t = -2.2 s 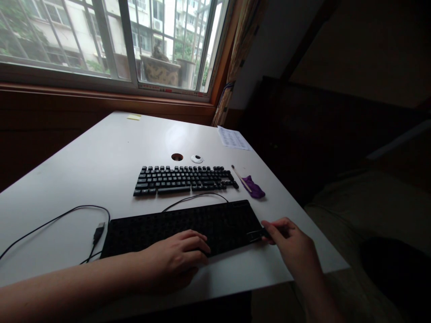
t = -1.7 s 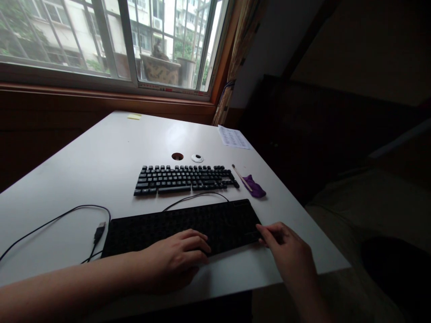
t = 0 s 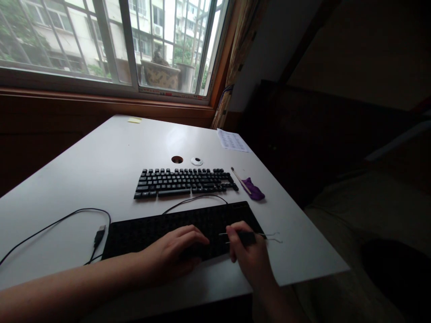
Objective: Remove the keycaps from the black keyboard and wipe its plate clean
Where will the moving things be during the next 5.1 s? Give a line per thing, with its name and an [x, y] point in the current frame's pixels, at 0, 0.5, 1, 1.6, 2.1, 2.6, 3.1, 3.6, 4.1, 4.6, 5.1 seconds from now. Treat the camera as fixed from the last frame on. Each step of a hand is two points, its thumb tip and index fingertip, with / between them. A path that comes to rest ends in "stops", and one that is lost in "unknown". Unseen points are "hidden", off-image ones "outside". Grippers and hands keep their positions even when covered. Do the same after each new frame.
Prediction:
wire keycap puller with black handle: [247, 238] [221, 240] [219, 245] [214, 238] [245, 234] [227, 242] [221, 244] [248, 207] [245, 196] [244, 198] [239, 207]
black keycap: [220, 239] [195, 241] [192, 240] [192, 242] [195, 233] [200, 232] [200, 235] [231, 202] [234, 195] stops
left hand: [196, 258]/[209, 245] [194, 247]/[198, 241] [194, 245]/[199, 242] [188, 247]/[193, 247] [191, 238]/[195, 233] [195, 239]/[195, 230] [196, 243]/[192, 232] [195, 238]/[195, 229] [193, 238]/[195, 236] [190, 239]/[195, 238] [188, 241]/[195, 242]
right hand: [228, 228]/[229, 239] [199, 233]/[206, 244] [195, 240]/[206, 252] [198, 230]/[203, 246] [232, 222]/[226, 230] [213, 237]/[209, 226] [205, 242]/[201, 230] [238, 207]/[236, 202] [240, 197]/[238, 195] [241, 196]/[235, 192] [233, 204]/[232, 197]

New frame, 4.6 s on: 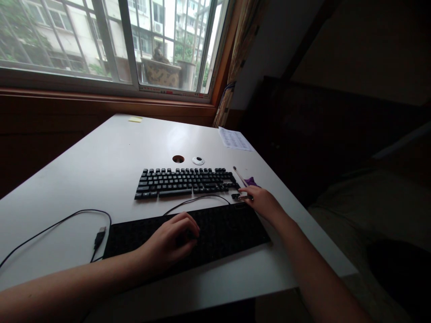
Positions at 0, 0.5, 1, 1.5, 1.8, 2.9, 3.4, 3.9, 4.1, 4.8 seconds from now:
wire keycap puller with black handle: [246, 198] [242, 208] [240, 206] [238, 205] stops
right hand: [244, 196]/[238, 192] [236, 205]/[235, 197] [232, 203]/[233, 194] [230, 201]/[232, 192] stops

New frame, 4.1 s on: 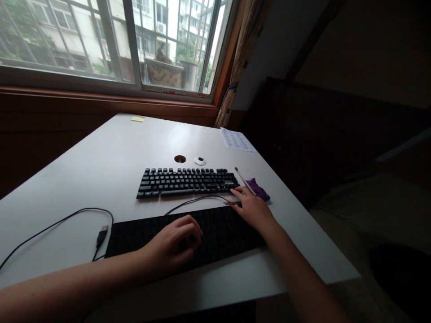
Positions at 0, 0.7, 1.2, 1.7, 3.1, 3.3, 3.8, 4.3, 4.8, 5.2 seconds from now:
wire keycap puller with black handle: [238, 204] [238, 204] [238, 204] [238, 203] [228, 199] [228, 199] [226, 199] [223, 200] [222, 200] [224, 187]
right hand: [231, 201]/[231, 191] [231, 200]/[230, 190] [231, 201]/[230, 191] [231, 201]/[230, 191] [228, 197]/[221, 182] [227, 196]/[221, 181] [225, 196]/[219, 183] [223, 197]/[215, 183] [221, 197]/[213, 183] [224, 187]/[217, 181]

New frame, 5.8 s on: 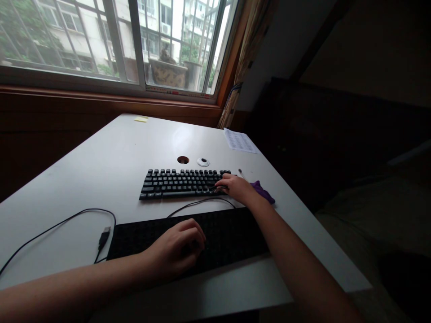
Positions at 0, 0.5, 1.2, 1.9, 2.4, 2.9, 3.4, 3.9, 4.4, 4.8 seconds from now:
wire keycap puller with black handle: [223, 188] [222, 189] [222, 186] [232, 192] [236, 191] [234, 193] [238, 191] [240, 196] [256, 193] [250, 197]
right hand: [222, 188]/[216, 187] [221, 187]/[215, 187] [220, 185]/[216, 185] [235, 193]/[224, 186] [238, 193]/[227, 185] [236, 195]/[224, 187] [239, 192]/[228, 184] [238, 197]/[228, 190] [253, 193]/[244, 187] [245, 196]/[237, 190]

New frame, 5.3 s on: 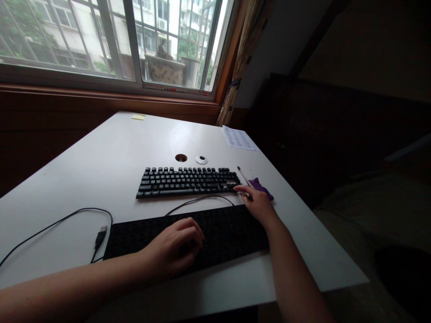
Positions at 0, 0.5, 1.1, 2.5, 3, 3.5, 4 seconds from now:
wire keycap puller with black handle: [247, 196] [247, 196] [259, 191] [287, 232] [289, 232] [292, 229] [235, 222]
black keycap: hidden hidden hidden hidden hidden [274, 241] [207, 233]
left hand: [194, 250]/[201, 252] [192, 251]/[201, 253] [192, 250]/[201, 252] [193, 251]/[201, 253] [193, 253]/[201, 255] [194, 255]/[206, 256] [201, 238]/[204, 231]
right hand: [243, 195]/[234, 188] [242, 195]/[233, 188] [248, 187]/[246, 184] [278, 233]/[273, 235] [276, 231]/[276, 238] [280, 226]/[277, 228] [226, 225]/[221, 229]

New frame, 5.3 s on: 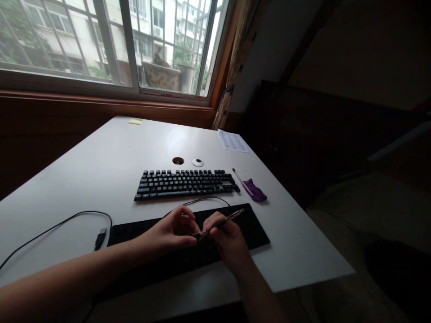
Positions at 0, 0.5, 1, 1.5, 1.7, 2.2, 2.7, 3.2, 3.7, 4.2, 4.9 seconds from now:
wire keycap puller with black handle: [220, 223] [224, 226] [237, 220] [219, 241] [219, 242] [249, 198] [241, 196] [249, 196] [256, 195] [248, 198] [249, 198]
black keycap: [198, 237] [196, 237] [199, 232] [199, 234] [199, 235] [237, 196] stops
left hand: [197, 242]/[193, 222] [195, 244]/[188, 227] [197, 238]/[193, 228] [197, 232]/[195, 229] [198, 233]/[195, 231] [200, 235]/[201, 234] [199, 240]/[201, 239] [199, 241]/[201, 239] [198, 245]/[201, 245] stops
right hand: [211, 229]/[207, 232] [215, 232]/[211, 233] [229, 222]/[224, 224] [204, 241]/[198, 230] [204, 241]/[197, 234] [238, 199]/[236, 195] [238, 197]/[234, 194] [242, 196]/[239, 192] [250, 194]/[245, 192] [245, 198]/[238, 195] [245, 197]/[239, 193]

